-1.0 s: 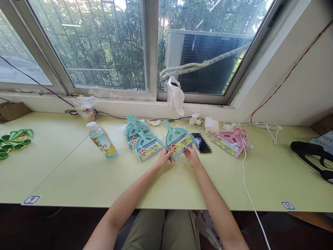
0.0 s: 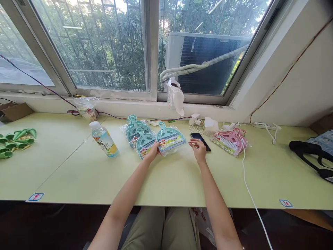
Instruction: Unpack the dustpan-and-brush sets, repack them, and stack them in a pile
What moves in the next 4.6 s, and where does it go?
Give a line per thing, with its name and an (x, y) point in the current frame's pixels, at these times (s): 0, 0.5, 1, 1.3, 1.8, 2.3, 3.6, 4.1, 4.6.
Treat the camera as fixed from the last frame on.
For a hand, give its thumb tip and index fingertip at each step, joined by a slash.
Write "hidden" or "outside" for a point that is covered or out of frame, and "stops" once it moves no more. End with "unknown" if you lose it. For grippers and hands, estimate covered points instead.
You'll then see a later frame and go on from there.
bagged teal dustpan-and-brush set: (170, 138) (174, 142) (176, 142) (176, 142) (176, 141) (180, 139) (175, 138) (173, 138) (172, 139)
left hand: (163, 144)/(161, 143) (166, 149)/(164, 148) (172, 154)/(170, 149) (171, 156)/(170, 148) (173, 154)/(170, 146) (176, 151)/(175, 142) (167, 145)/(161, 136) stops
right hand: (190, 143)/(189, 143) (191, 142)/(189, 143) (192, 142)/(190, 143) (191, 143)/(189, 143) (189, 143)/(188, 140) (193, 142)/(193, 140) (184, 144)/(188, 141) (182, 145)/(186, 142) (179, 146)/(184, 143)

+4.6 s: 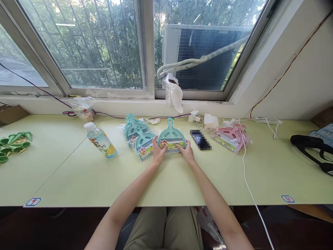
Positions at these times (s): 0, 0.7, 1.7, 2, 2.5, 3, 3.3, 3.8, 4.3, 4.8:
right hand: (178, 145)/(183, 141) (184, 143)/(186, 139) (186, 142)/(185, 142) (186, 142)/(186, 141) (186, 142)/(185, 141) (186, 143)/(184, 141) (181, 143)/(183, 141) (182, 142)/(184, 143) unknown

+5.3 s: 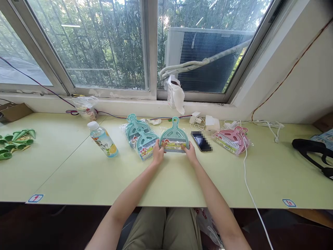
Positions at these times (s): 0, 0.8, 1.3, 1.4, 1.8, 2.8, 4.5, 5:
bagged teal dustpan-and-brush set: (174, 138) (173, 138) (174, 137) (175, 137) (174, 138) (177, 139) (179, 138) (208, 133)
right hand: (182, 144)/(183, 142) (183, 144)/(181, 142) (183, 144)/(183, 142) (183, 144)/(183, 141) (183, 144)/(182, 142) (182, 145)/(185, 143) (184, 145)/(187, 141) (211, 140)/(217, 141)

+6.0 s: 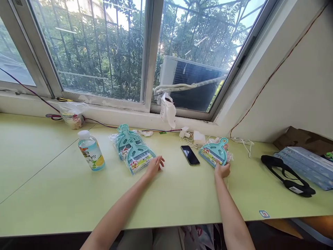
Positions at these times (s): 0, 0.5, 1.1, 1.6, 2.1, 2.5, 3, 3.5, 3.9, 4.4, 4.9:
left hand: (161, 157)/(165, 162) (161, 156)/(165, 163) (161, 156)/(165, 163) (162, 156)/(165, 163) (162, 157)/(165, 164) (163, 157)/(166, 164) (163, 158)/(166, 165) (163, 158)/(166, 165) (163, 158)/(166, 166) (161, 157)/(165, 164) (146, 152)/(152, 157)
right hand: (217, 159)/(224, 162) (218, 158)/(227, 161) (212, 160)/(209, 159) (210, 160)/(207, 156) (205, 158)/(205, 152) (201, 157)/(204, 152) (202, 156)/(205, 152) (205, 158)/(208, 149) (206, 157)/(206, 151) (180, 163)/(175, 161) (155, 159)/(157, 154)

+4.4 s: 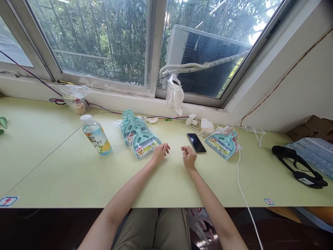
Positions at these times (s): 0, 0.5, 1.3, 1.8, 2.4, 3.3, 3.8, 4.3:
teal dustpan with brush: (144, 142) (145, 141) (143, 144) (159, 140) (166, 133) (162, 131) stops
clear plastic bag: (144, 143) (145, 143) (144, 145) (159, 141) (167, 135) stops
yellow printed label card: (147, 147) (142, 151) (141, 152) (164, 146) (168, 141) (164, 137) (167, 138) (168, 138)
left hand: (167, 144)/(170, 150) (152, 138)/(158, 144) (155, 139)/(160, 145) (157, 140)/(162, 145) (162, 139)/(161, 139) (155, 135)/(156, 135) (161, 140)/(159, 137) (163, 142)/(162, 137)
right hand: (185, 151)/(181, 148) (160, 146)/(162, 141) (160, 146)/(159, 146) (172, 140)/(171, 140) (181, 138)/(181, 136) (166, 144)/(166, 148) (174, 138)/(172, 140) (173, 139)/(174, 136)

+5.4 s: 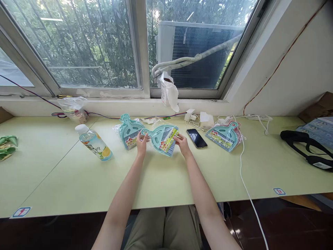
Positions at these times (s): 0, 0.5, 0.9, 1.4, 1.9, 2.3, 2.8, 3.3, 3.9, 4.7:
teal dustpan with brush: (162, 138) (166, 141) (167, 144) (174, 138) (174, 137) (174, 136) (173, 136) (166, 138) (167, 146) (165, 150)
clear plastic bag: (160, 138) (160, 142) (160, 145) (152, 141) (135, 130) (138, 141) stops
yellow printed label card: (169, 140) (171, 139) (170, 141) (180, 134) (180, 133) (180, 132) (179, 132) (173, 136) (184, 147) (183, 148)
left hand: (147, 134)/(144, 130) (152, 136)/(150, 133) (156, 140)/(155, 141) (143, 134)/(144, 136) (132, 136)/(119, 134) (162, 144)/(163, 145) (156, 141)/(158, 141) unknown
right hand: (174, 137)/(172, 134) (176, 137)/(175, 134) (176, 138)/(174, 136) (184, 134)/(183, 133) (183, 134)/(184, 132) (184, 134)/(184, 132) (183, 134)/(184, 132) (177, 135)/(177, 135) (186, 136)/(186, 131) (163, 143)/(165, 143)

